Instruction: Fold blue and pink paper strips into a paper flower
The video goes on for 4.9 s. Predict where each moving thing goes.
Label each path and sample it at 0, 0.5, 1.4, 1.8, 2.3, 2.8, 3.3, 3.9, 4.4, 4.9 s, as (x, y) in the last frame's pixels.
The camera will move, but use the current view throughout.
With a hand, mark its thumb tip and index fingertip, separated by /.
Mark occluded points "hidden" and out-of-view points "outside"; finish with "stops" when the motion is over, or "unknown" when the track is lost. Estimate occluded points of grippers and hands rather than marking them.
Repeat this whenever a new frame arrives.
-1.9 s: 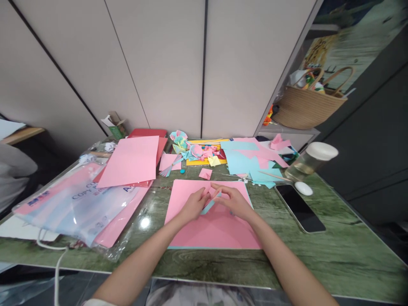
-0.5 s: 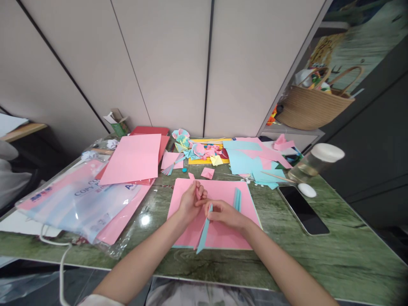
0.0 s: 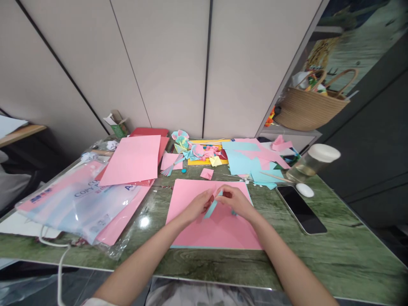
bundle of folded pink and blue paper strips: (212, 204) (215, 197) (215, 194) (216, 199) (214, 195) (216, 197) (219, 206) (218, 199) (214, 202) (216, 196)
left hand: (212, 190)/(212, 202) (218, 202)/(217, 204) (216, 200)/(216, 201) (217, 203)/(216, 204) (215, 199)/(215, 202) (214, 203)/(212, 203) (212, 213)/(212, 211) (217, 206)/(215, 208) (213, 194)/(215, 202) (215, 200)/(214, 206)
right hand: (217, 198)/(218, 199) (217, 194)/(221, 197) (218, 193)/(213, 191) (220, 191)/(211, 190) (218, 189)/(213, 189) (219, 195)/(217, 194) (223, 205)/(220, 206) (227, 190)/(224, 193) (226, 194)/(226, 198) (223, 191)/(220, 193)

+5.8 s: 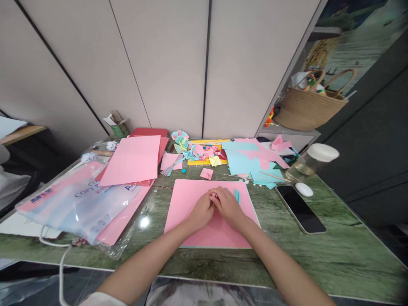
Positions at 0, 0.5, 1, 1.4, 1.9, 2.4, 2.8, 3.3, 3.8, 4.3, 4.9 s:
bundle of folded pink and blue paper strips: (214, 196) (215, 196) (210, 193) (206, 190) (201, 186) (205, 189) stops
pleated blue paper strip: (237, 197) (237, 197) (237, 197) (237, 197) (236, 204) (226, 198) (220, 199) (218, 197) (217, 190) (215, 190) (213, 189)
left hand: (216, 200)/(221, 197) (220, 201)/(225, 200) (219, 202)/(226, 204) (221, 200)/(226, 205) (210, 188)/(205, 197) (215, 192)/(215, 198) (221, 198)/(221, 202) (219, 198)/(222, 202) (215, 196)/(215, 198) (215, 195)/(216, 198) (215, 194)/(213, 200)
right hand: (213, 197)/(209, 196) (214, 197)/(208, 190) (217, 197)/(209, 189) (216, 197)/(208, 191) (234, 192)/(242, 196) (225, 188)/(227, 185) (220, 191)/(223, 181) (220, 191)/(216, 190) (218, 194)/(216, 196) (219, 193)/(217, 178) (220, 193)/(216, 180)

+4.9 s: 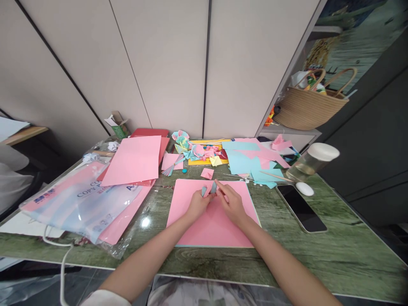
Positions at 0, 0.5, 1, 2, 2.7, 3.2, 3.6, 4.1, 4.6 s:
bundle of folded pink and blue paper strips: (205, 191) (206, 193) (209, 194) (210, 193) (213, 196) stops
pleated blue paper strip: (214, 189) (214, 190) (217, 202) (215, 190) (215, 197) (213, 196) (213, 201) (215, 201) hidden
left hand: (215, 194)/(213, 200) (215, 193)/(215, 200) (221, 202)/(223, 205) (212, 197)/(213, 201) (222, 204)/(223, 205) (220, 205)/(215, 206) (211, 189)/(218, 202) (217, 195)/(220, 200) (219, 198)/(221, 197)
right hand: (220, 193)/(216, 180) (220, 195)/(215, 182) (221, 189)/(215, 188) (221, 191)/(215, 187) (221, 189)/(220, 191) (218, 192)/(216, 191) (220, 191)/(219, 191) (219, 191)/(214, 184) (218, 191)/(213, 183)

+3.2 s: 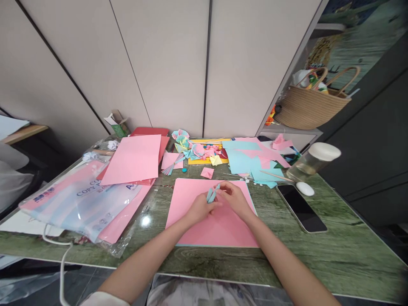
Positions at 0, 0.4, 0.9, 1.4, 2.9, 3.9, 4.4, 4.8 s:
left hand: (220, 204)/(215, 206) (212, 189)/(218, 201) (217, 195)/(220, 199) (220, 197)/(221, 196) (223, 201)/(222, 205) (223, 201)/(224, 205) (222, 201)/(223, 203) (221, 203)/(211, 210)
right hand: (218, 191)/(216, 190) (220, 191)/(220, 190) (219, 190)/(214, 183) (219, 190)/(213, 182) (219, 195)/(216, 190) (219, 194)/(217, 192) (217, 194)/(216, 193) (217, 198)/(213, 191)

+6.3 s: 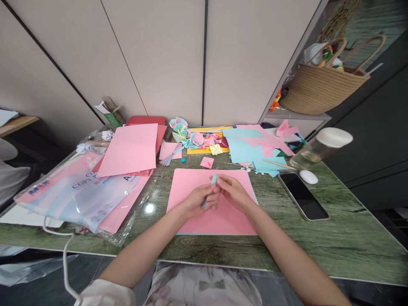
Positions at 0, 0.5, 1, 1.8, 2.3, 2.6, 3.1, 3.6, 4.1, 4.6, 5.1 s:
bundle of folded pink and blue paper strips: (210, 190) (196, 181) (198, 181) (206, 179) (205, 180) (216, 196) (217, 194) (207, 185) stops
left hand: (215, 183)/(215, 192) (197, 171)/(201, 177) (198, 172)/(202, 178) (207, 176)/(214, 178) (209, 178)/(212, 183) (223, 197)/(224, 207) (224, 196)/(227, 203) (210, 179)/(213, 186) (212, 185)/(216, 185) (214, 187)/(218, 186) (211, 182)/(216, 188)
right hand: (218, 181)/(213, 180) (204, 194)/(208, 198) (202, 195)/(201, 191) (214, 186)/(216, 198) (221, 180)/(219, 180) (217, 184)/(207, 185) (216, 181)/(205, 185) (208, 201)/(203, 195) (209, 203)/(205, 201) (210, 205)/(205, 200) (213, 200)/(210, 200)

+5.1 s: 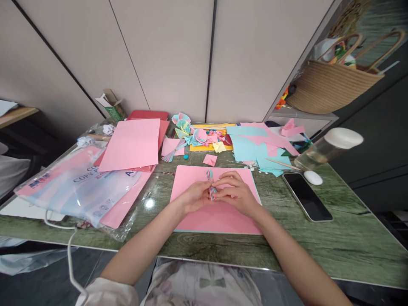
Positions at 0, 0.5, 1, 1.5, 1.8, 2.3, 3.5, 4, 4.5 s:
bundle of folded pink and blue paper strips: (211, 185) (211, 185) (210, 185) (221, 192) (222, 196) (221, 198) (219, 195) (219, 197) (220, 199)
left hand: (215, 180)/(220, 186) (216, 181)/(222, 186) (215, 180)/(219, 187) (226, 194)/(231, 200) (229, 198)/(231, 210) (228, 198)/(231, 209) (225, 194)/(225, 205) (226, 196)/(225, 205) (226, 199)/(228, 208)
right hand: (217, 198)/(214, 198) (212, 200)/(209, 198) (213, 201)/(211, 201) (222, 182)/(217, 182) (221, 188)/(220, 190) (220, 188)/(220, 190) (224, 181)/(223, 178) (224, 182)/(223, 178) (225, 184)/(220, 174)

